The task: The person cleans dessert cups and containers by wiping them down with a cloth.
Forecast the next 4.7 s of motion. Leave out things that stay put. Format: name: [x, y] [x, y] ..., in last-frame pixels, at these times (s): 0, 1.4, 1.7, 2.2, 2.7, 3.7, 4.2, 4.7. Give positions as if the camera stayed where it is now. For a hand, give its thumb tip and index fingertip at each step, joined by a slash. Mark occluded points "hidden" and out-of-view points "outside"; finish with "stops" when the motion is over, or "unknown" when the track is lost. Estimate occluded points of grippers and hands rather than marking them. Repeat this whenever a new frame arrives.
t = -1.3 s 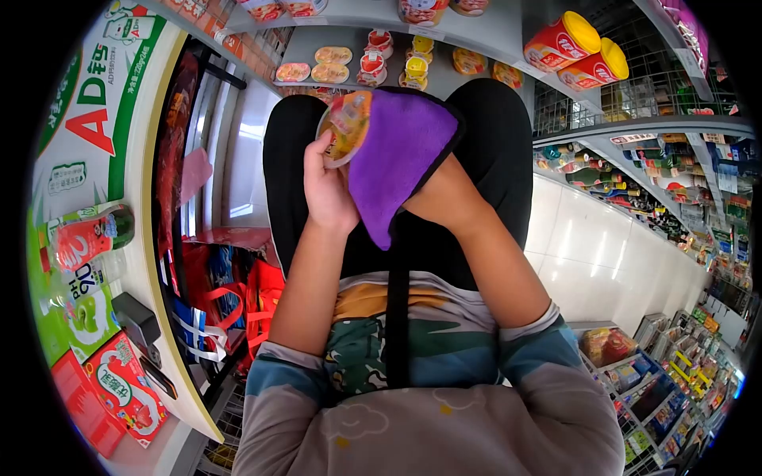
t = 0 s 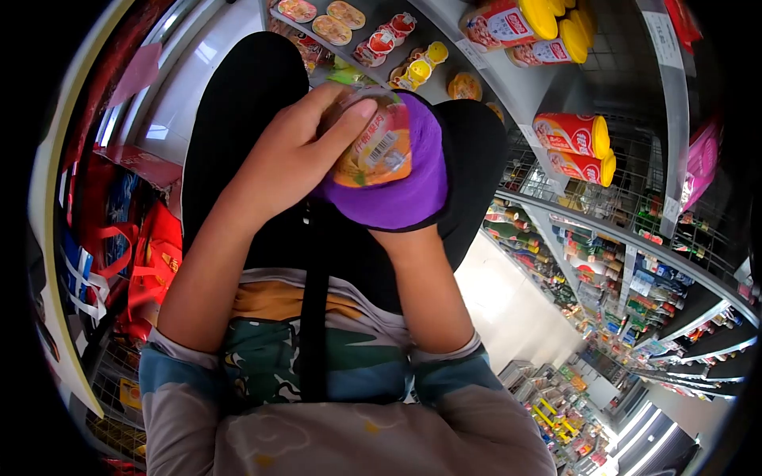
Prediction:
purple cloth with black trim: [411, 190] [399, 234] [409, 196] [414, 203] [415, 219] [431, 242] [432, 203] [442, 207]
orange fruit jelly cup: [368, 140] [346, 223] [365, 162] [369, 172] [360, 214] [379, 252] [407, 169] [403, 187]
left hand: [368, 104]/[368, 115] [363, 220]/[410, 196] [374, 143]/[373, 112] [363, 168]/[371, 121] [329, 196]/[395, 162] [367, 236]/[410, 195] [404, 160]/[398, 119] [417, 217]/[424, 144]
right hand: [325, 178]/[356, 115] [337, 249]/[311, 196] [328, 193]/[345, 136] [341, 209]/[358, 148] [361, 245]/[345, 197] [365, 266]/[353, 190] [381, 207]/[381, 146] [399, 206]/[400, 153]

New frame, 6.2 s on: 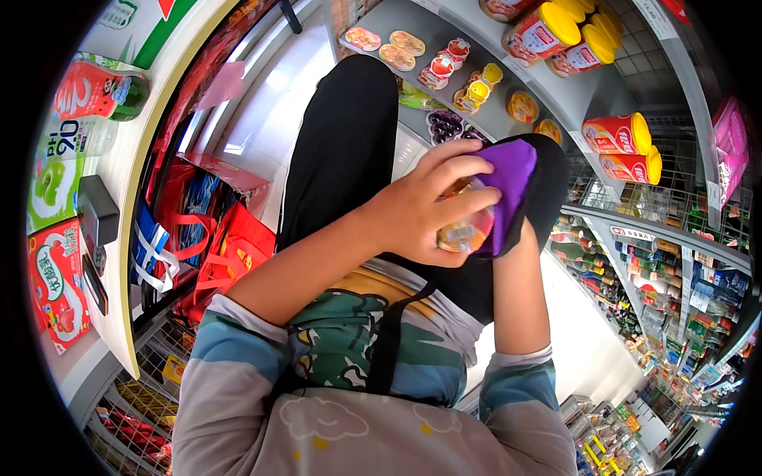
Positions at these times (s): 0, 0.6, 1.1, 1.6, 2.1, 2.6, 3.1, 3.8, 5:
purple cloth with black trim: [510, 184] [461, 183] [444, 176] [483, 159] [454, 161] [472, 210] [457, 227] [456, 222] [440, 223]
orange fruit jelly cup: [467, 218] [432, 177] [399, 134] [414, 134] [416, 142] [426, 145] [417, 137] [434, 140] [440, 133]
left hand: [463, 242]/[497, 198] [426, 148]/[450, 137] [378, 106]/[427, 111] [393, 105]/[416, 106] [405, 113]/[421, 115] [406, 111]/[429, 119] [391, 108]/[443, 125] [409, 107]/[445, 113] [435, 136]/[444, 123]
right hand: [476, 172]/[457, 153] [462, 153]/[439, 155] [424, 167]/[433, 155] [464, 140]/[479, 140] [441, 173]/[456, 145] [468, 166]/[458, 143] [432, 178]/[416, 174] [441, 167]/[441, 148] [457, 164]/[467, 133]

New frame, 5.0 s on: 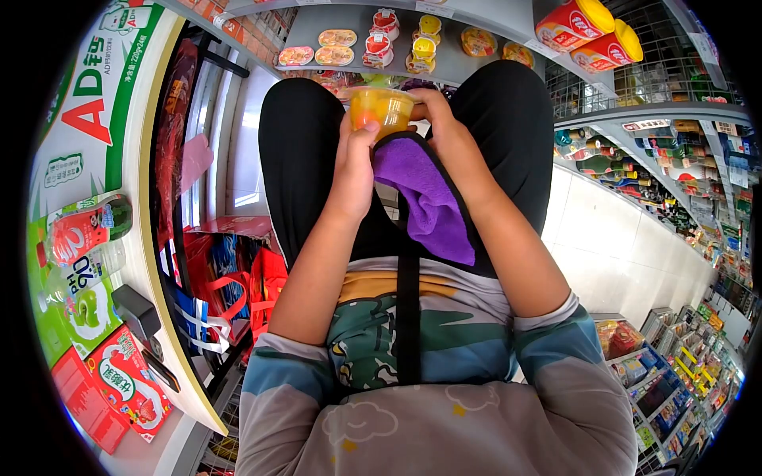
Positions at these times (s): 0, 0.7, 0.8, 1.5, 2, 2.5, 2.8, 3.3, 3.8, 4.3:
purple cloth with black trim: [425, 196] [436, 178] [438, 176] [442, 188] [441, 191] [446, 181] [462, 174] [475, 159] [473, 141] [466, 117]
orange fruit jelly cup: [381, 111] [367, 115] [368, 114] [384, 117] [388, 111] [399, 102] [423, 83] [456, 85] [464, 74] [465, 67]
left hand: [371, 119]/[382, 99] [375, 131]/[338, 89] [379, 133]/[338, 88] [389, 143]/[356, 80] [394, 141]/[348, 82] [396, 127]/[362, 75] [423, 75]/[419, 69] [456, 89]/[447, 79] [457, 90]/[445, 92] [455, 97]/[440, 97]
right hand: [417, 131]/[410, 96] [411, 142]/[415, 93] [417, 120]/[412, 95] [416, 110]/[396, 117] [415, 105]/[408, 98] [429, 93]/[424, 94] [449, 93]/[447, 96] [471, 96]/[458, 104] [476, 81]/[470, 83] [473, 75]/[468, 79]

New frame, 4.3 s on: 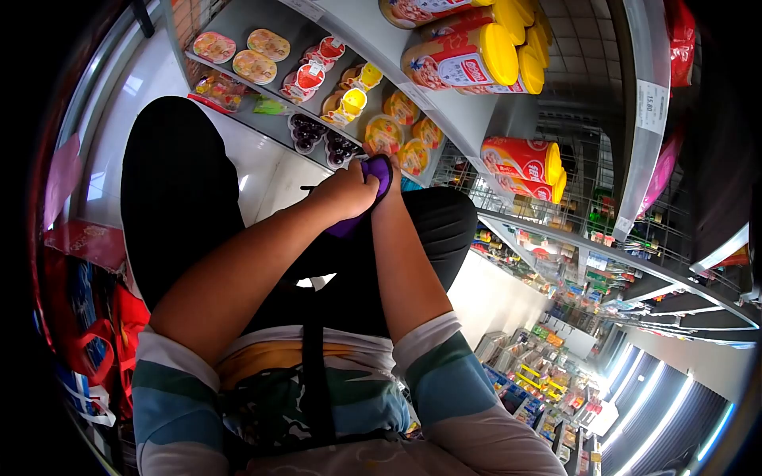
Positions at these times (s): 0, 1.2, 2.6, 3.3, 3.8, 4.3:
purple cloth with black trim: [367, 190] [372, 182] [368, 206] [355, 215] stops
left hand: [372, 178]/[349, 164] [370, 180]/[351, 168] [368, 209]/[349, 185] [356, 219]/[336, 197] [355, 221]/[335, 200] [357, 222]/[336, 205]
right hand: [387, 144]/[378, 145] [363, 156]/[361, 148] [408, 161]/[395, 164] [413, 166]/[403, 172] [429, 171]/[426, 176] [434, 128]/[445, 112]

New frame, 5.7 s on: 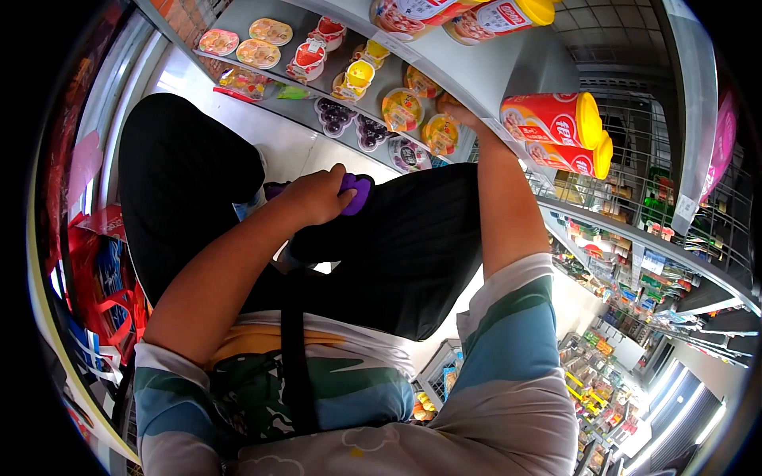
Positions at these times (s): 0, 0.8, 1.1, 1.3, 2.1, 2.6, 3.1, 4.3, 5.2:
purple cloth with black trim: [355, 193] [355, 194] [355, 196] [354, 197] [353, 201] [354, 201] [357, 199] [324, 213] [234, 266]
orange fruit jelly cup: [421, 81] [421, 81] [421, 81] [421, 81] [421, 81] [421, 81] hidden [411, 80] [352, 243]
left hand: [353, 194]/[336, 182] [352, 196]/[335, 184] [352, 198]/[335, 184] [353, 200]/[337, 185] [353, 204]/[337, 187] [352, 203]/[339, 188] [361, 204]/[347, 187] [343, 198]/[352, 158] [362, 295]/[358, 204]
right hand: [440, 92]/[462, 75] [435, 92]/[463, 75] [432, 106]/[460, 94] [423, 120]/[450, 118] [419, 131]/[449, 117] [420, 125]/[453, 113] unknown

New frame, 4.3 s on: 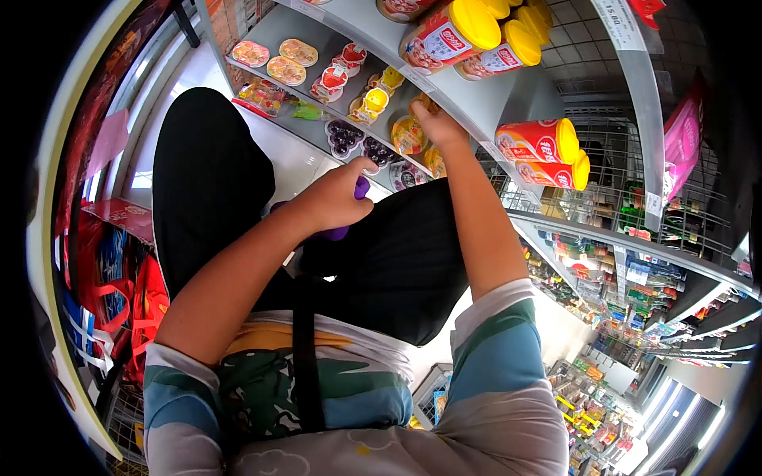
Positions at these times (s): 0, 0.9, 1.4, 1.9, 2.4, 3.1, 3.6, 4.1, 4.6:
purple cloth with black trim: [345, 214] [275, 240] [286, 261] [255, 269] [262, 226] [245, 192] [273, 186] [333, 167] [355, 194]
orange fruit jelly cup: [420, 108] [381, 225] [338, 187] [292, 187] [266, 132] [208, 104] [237, 106] [260, 102] [294, 122]
left hand: [363, 202]/[372, 170] [385, 274]/[394, 192] [346, 252]/[329, 167] [316, 232]/[317, 183] [271, 136]/[301, 127] [200, 102]/[245, 103] [232, 105]/[274, 98] [212, 99]/[277, 80] [270, 125]/[301, 98]
right hand: [413, 104]/[430, 90] [426, 194]/[379, 205] [381, 183]/[372, 185] [295, 191]/[293, 172] [304, 181]/[363, 114] [266, 226]/[306, 199] [266, 225]/[277, 217] [362, 172]/[354, 151] [390, 162]/[370, 155]

